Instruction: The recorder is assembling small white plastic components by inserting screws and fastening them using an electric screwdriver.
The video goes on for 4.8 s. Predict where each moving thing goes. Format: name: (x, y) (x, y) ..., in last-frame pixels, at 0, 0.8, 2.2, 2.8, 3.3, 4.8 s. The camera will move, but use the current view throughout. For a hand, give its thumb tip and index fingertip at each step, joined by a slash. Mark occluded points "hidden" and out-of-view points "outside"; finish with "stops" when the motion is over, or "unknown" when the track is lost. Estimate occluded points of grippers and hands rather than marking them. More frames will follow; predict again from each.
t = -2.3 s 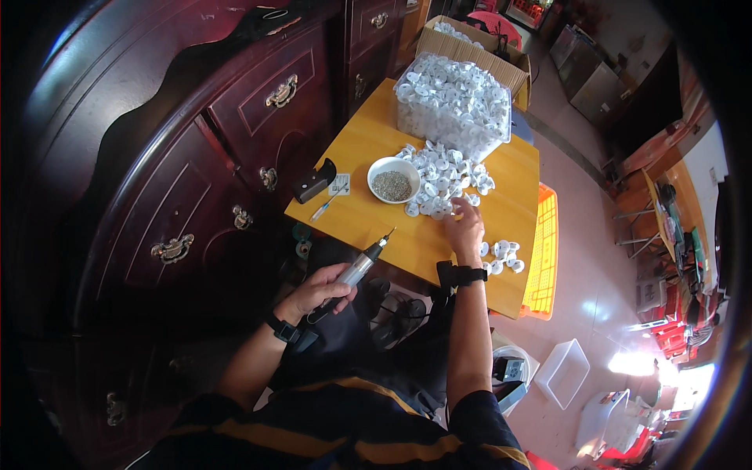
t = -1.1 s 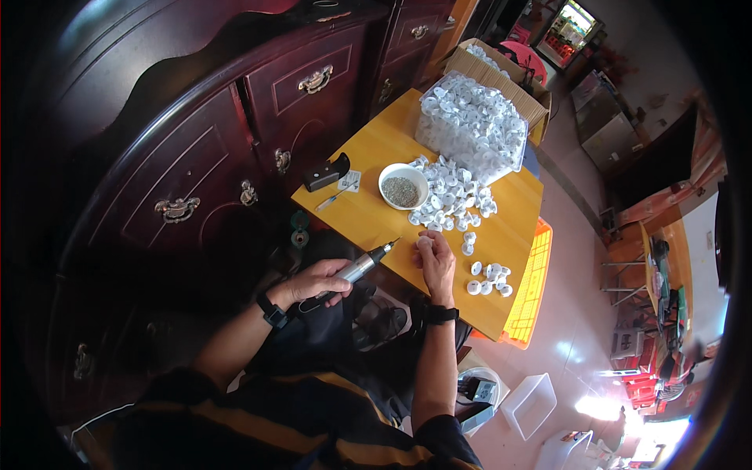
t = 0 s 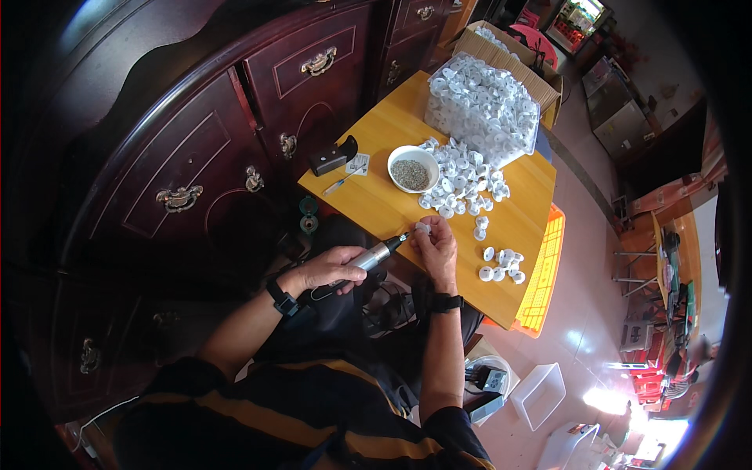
electric screwdriver: hidden (369, 258) (364, 257) (359, 254) (359, 253) (345, 245)
small white plastic component: (422, 228) (420, 232) hidden (472, 262) stops
right hand: (419, 227)/(421, 224) (414, 231)/(416, 227) (415, 173)/(418, 173) (413, 213)/(413, 207) (408, 217)/(408, 210) (442, 207)/(451, 203)

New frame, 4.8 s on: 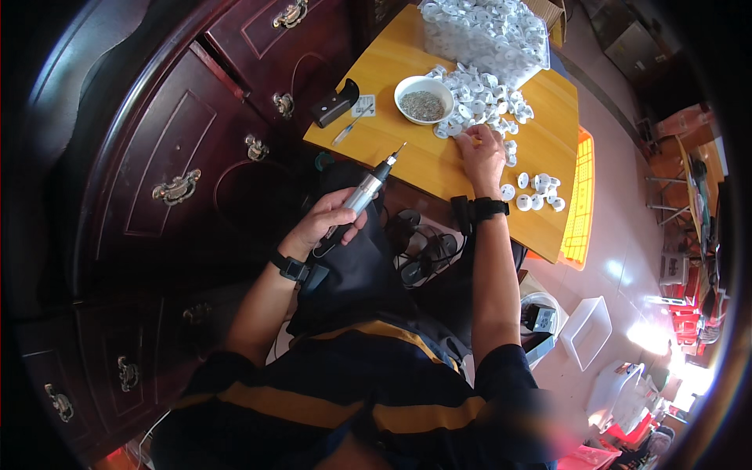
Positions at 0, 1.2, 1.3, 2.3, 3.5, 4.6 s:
electric screwdriver: (363, 194) (384, 204) (384, 204) (385, 201) (382, 203) (378, 200)
left hand: (355, 212)/(377, 196) (381, 220)/(392, 212) (382, 219)/(392, 212) (383, 215)/(389, 213) (376, 217)/(385, 214) (371, 216)/(385, 209)
right hand: (462, 137)/(471, 132) (434, 162)/(436, 154) (433, 162)/(436, 154) (432, 162)/(435, 153) (459, 170)/(461, 165) (464, 141)/(491, 125)

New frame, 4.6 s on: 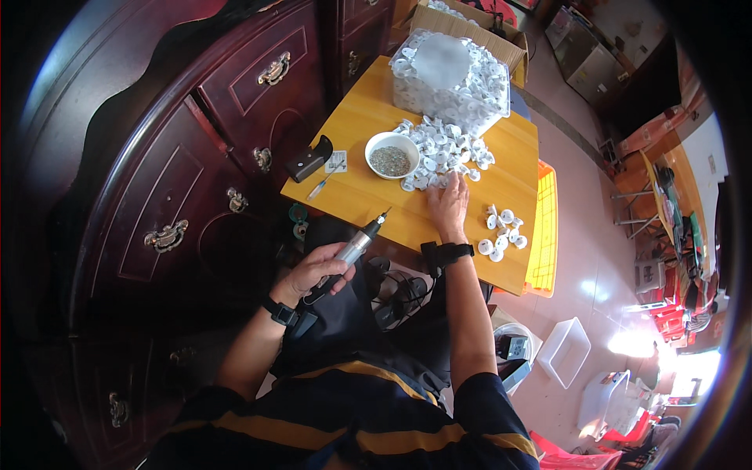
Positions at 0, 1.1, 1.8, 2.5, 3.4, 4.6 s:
right hand: (431, 189)/(455, 172) (396, 158)/(400, 155) (415, 210)/(420, 210) (400, 208)/(399, 204) (403, 217)/(402, 210) (429, 216)/(441, 204)

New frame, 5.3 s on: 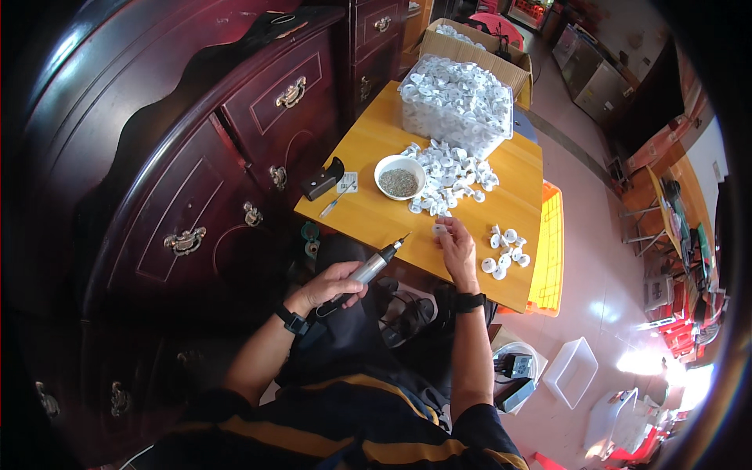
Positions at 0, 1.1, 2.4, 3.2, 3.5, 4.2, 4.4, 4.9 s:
small white plastic component: (439, 229) (420, 234) (420, 239) hidden hidden hidden hidden hidden
right hand: (439, 230)/(438, 224) (418, 235)/(420, 229) (415, 242)/(416, 231) (474, 236)/(473, 233) (465, 215)/(466, 211) (404, 182)/(406, 179) (401, 182)/(406, 178) (412, 177)/(417, 177)

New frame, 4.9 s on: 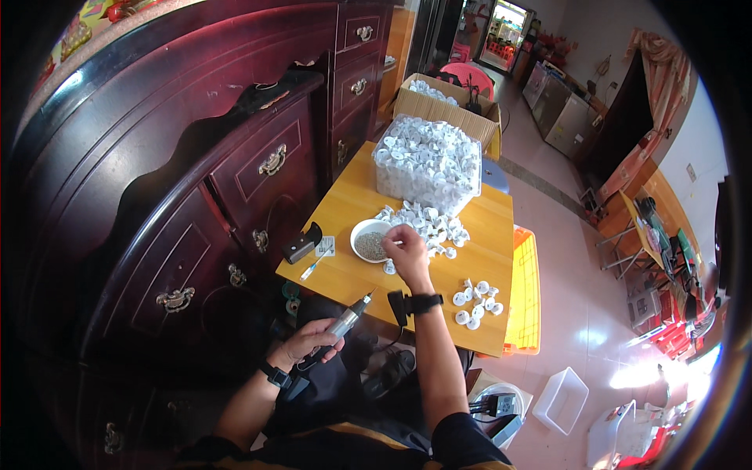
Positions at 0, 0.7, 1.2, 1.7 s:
right hand: (384, 239)/(389, 238) (385, 287)/(382, 285) (386, 295)/(383, 290) (399, 281)/(400, 277)

